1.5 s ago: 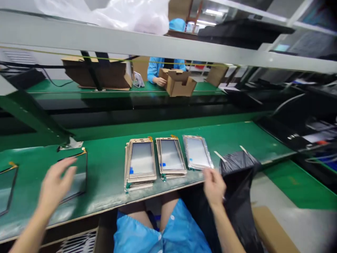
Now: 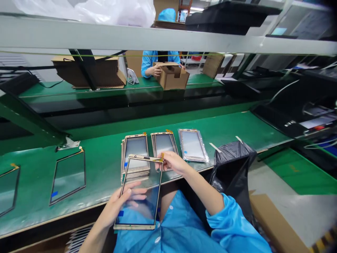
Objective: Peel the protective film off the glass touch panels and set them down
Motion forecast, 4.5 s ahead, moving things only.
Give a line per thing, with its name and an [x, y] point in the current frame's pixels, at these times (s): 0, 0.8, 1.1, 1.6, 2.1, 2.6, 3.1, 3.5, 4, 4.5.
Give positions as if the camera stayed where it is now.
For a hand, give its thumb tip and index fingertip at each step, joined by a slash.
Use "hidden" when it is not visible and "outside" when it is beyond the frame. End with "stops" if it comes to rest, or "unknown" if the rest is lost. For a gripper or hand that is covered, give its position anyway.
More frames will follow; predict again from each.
glass touch panel: [140, 192] [136, 210] [136, 212] [129, 208] [136, 206] [135, 212] [131, 200] [134, 167] [154, 178] [142, 172]
left hand: [132, 187]/[140, 183] [136, 204]/[143, 200] [135, 207]/[142, 202] [130, 195]/[137, 195] [135, 198]/[140, 198] [137, 203]/[143, 205] [130, 187]/[136, 188] [129, 170]/[131, 160] [146, 179]/[150, 170] [138, 175]/[139, 165]
right hand: [158, 151]/[157, 161] [152, 172]/[151, 175] [153, 176]/[154, 179] [166, 194]/[165, 201] [166, 162]/[161, 161] [153, 172]/[155, 176] [190, 177]/[189, 183] [242, 173]/[239, 179] [189, 179]/[189, 176] [170, 189]/[169, 189]

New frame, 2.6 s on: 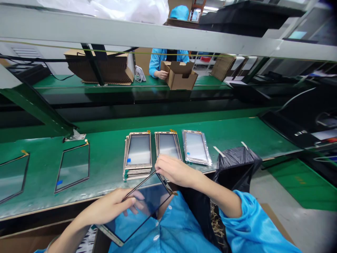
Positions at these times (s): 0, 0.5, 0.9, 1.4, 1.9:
glass touch panel: [137, 207] [133, 195] [136, 163] [156, 176] [145, 169]
left hand: [139, 198]/[144, 201] [133, 183]/[138, 184] [133, 166]/[134, 157] [148, 176]/[153, 168] [141, 171]/[143, 162]
right hand: [157, 170]/[158, 174] [194, 178]/[193, 184] [247, 179]/[243, 186] [192, 180]/[191, 178] [172, 188]/[171, 188]

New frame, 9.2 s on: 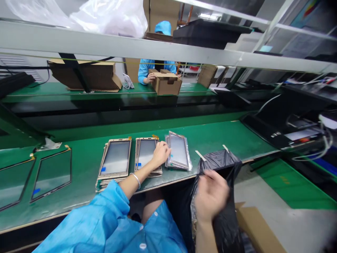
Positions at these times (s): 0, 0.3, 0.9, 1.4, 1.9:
glass touch panel: [178, 150] [179, 147] [181, 144] [175, 152] [158, 160]
clear protective film: [178, 150] [179, 147] [181, 144] [175, 152] [158, 160]
left hand: [172, 149]/[171, 147] [176, 145]/[175, 145] [181, 146]/[180, 144] [171, 143]/[180, 148] [136, 150]/[155, 151]

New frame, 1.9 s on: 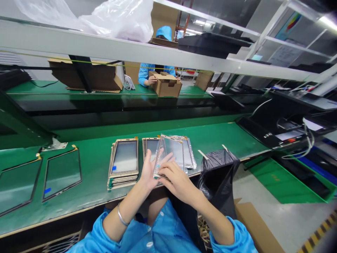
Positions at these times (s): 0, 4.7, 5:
clear protective film: [170, 157] hidden [213, 200]
right hand: [161, 176]/[158, 177] outside [228, 207]/[228, 206]

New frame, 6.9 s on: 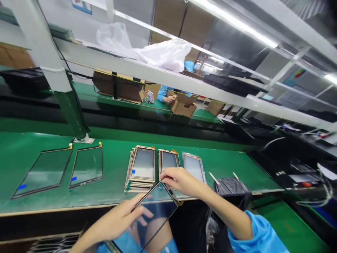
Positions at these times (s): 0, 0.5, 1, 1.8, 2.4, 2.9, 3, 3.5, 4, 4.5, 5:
glass touch panel: [145, 221] [154, 205] [151, 199] [170, 206] [164, 176] [161, 174] [159, 174] [160, 184] [165, 181] [168, 189] [173, 192]
left hand: [145, 205]/[151, 191] [149, 196]/[153, 185] [154, 183]/[155, 181] [170, 192]/[170, 189] [159, 173]/[158, 165] [156, 176]/[154, 163] [154, 175]/[153, 163] [154, 184]/[154, 175] [151, 173]/[158, 170] [151, 178]/[165, 179] [169, 186]/[167, 176]
right hand: [163, 178]/[161, 182] [171, 176]/[169, 180] [220, 166]/[221, 168] [190, 187]/[190, 193] [223, 221]/[218, 224] [183, 199]/[184, 199] [182, 198]/[183, 199] [169, 180]/[169, 186] [187, 196]/[185, 193] [164, 196]/[162, 201] [230, 225]/[230, 231]

